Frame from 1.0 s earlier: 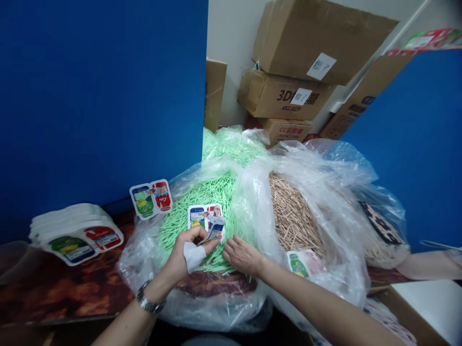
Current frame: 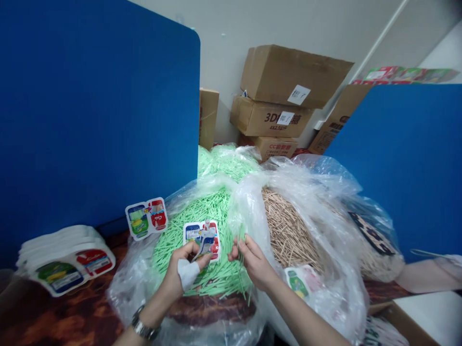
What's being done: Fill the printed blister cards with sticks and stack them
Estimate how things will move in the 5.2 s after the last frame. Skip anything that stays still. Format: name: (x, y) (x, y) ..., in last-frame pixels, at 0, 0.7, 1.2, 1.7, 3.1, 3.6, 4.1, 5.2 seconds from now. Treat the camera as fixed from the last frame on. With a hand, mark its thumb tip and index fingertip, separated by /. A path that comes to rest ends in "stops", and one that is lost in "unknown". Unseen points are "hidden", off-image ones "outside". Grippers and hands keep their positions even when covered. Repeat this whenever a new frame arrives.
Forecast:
printed green and red blister card: (206, 241) (204, 246) (204, 251) (205, 252) (219, 248) (218, 258) (214, 250) (212, 258)
bunch of green sticks: (239, 246) hidden hidden hidden (222, 278) (261, 232) hidden hidden
left hand: (209, 255)/(195, 262) (206, 261)/(194, 270) (206, 263)/(194, 271) (209, 263)/(196, 272) (217, 257)/(213, 267) (221, 272)/(209, 281) (217, 269)/(213, 277) (211, 261)/(208, 254)
right hand: (240, 242)/(234, 247) (245, 277)/(239, 278) (252, 273)/(249, 276) (248, 293)/(247, 293) (223, 288)/(225, 292) (257, 232)/(250, 230) (226, 255)/(225, 232) (224, 248)/(225, 248)

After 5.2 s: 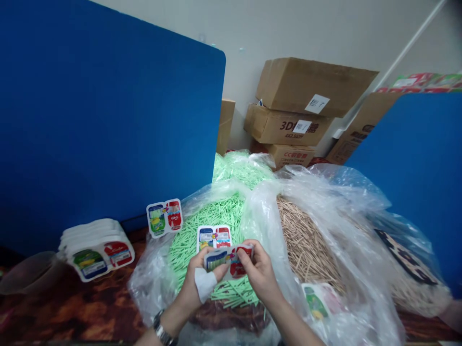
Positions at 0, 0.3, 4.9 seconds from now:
printed green and red blister card: (228, 260) (206, 245) (167, 218)
left hand: (228, 263)/(224, 256) (203, 246)/(203, 242) unknown
right hand: (240, 251)/(241, 251) (234, 238)/(230, 234) (315, 261)/(311, 261)

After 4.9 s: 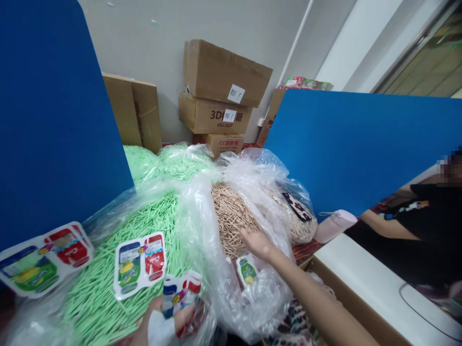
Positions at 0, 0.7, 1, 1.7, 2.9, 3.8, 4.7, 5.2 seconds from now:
printed green and red blister card: hidden (189, 291) (188, 288) (185, 282) (146, 268) (135, 278) (126, 274) (142, 281)
bunch of brown sticks: hidden hidden (243, 238) (209, 259) hidden hidden hidden hidden
bunch of green sticks: hidden hidden hidden hidden hidden hidden (178, 261) (180, 244)
right hand: (245, 237)/(242, 238) (242, 230)/(240, 234) (245, 225)/(241, 227) (204, 256)/(194, 261) (163, 269)/(157, 258) (163, 309)/(163, 310) (177, 250)/(175, 257) (178, 233)/(178, 234)

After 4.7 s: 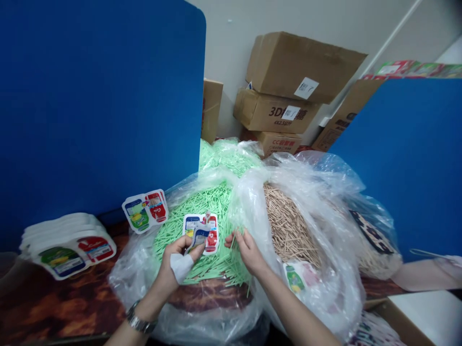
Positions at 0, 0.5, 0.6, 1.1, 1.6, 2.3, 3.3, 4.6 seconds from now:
printed green and red blister card: (200, 236) (210, 246) (213, 243) (216, 245) (221, 238) (214, 257) (204, 252) (151, 213)
bunch of green sticks: (235, 241) (251, 226) (259, 216) (242, 228) hidden hidden hidden hidden
left hand: (201, 246)/(191, 254) (210, 255)/(200, 263) (213, 257)/(205, 265) (217, 257)/(214, 265) (219, 256)/(216, 261) (208, 249)/(212, 252) (197, 250)/(197, 250) (151, 208)/(151, 207)
right hand: (235, 231)/(231, 237) (252, 216)/(247, 217) (257, 213)/(250, 213) (237, 228)/(228, 228) (231, 237)/(229, 214) (231, 238)/(228, 222) (213, 242)/(210, 243) (209, 230)/(209, 215)

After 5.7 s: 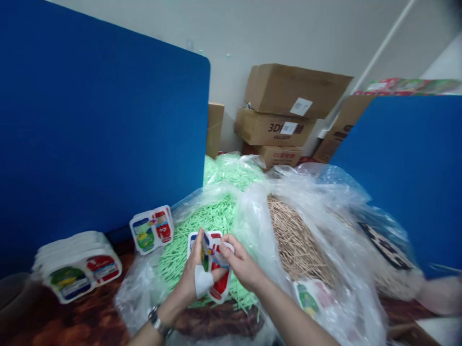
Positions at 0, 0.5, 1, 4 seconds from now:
printed green and red blister card: (214, 263) (229, 266) (250, 292) hidden
left hand: (220, 268)/(202, 231) (237, 277)/(230, 273) (257, 297)/(251, 282) unknown
right hand: (220, 244)/(220, 250) (241, 260)/(236, 264) (261, 275)/(268, 291) (299, 252)/(299, 253)

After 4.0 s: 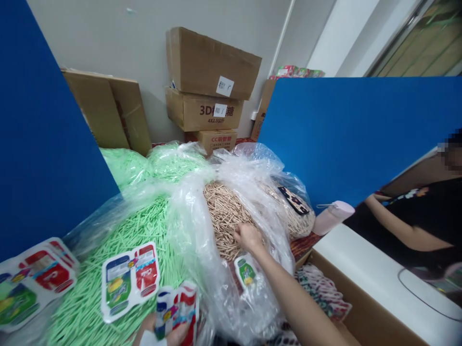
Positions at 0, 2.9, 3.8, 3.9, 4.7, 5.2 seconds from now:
printed green and red blister card: hidden hidden hidden (186, 312) (227, 236) (232, 233)
bunch of brown sticks: hidden hidden (246, 239) (245, 249) (237, 280) (242, 260)
right hand: (237, 233)/(239, 233) (239, 245)/(238, 245) (239, 231)/(238, 236) (237, 236)/(237, 241) (222, 251)/(223, 254) (227, 250)/(228, 249)

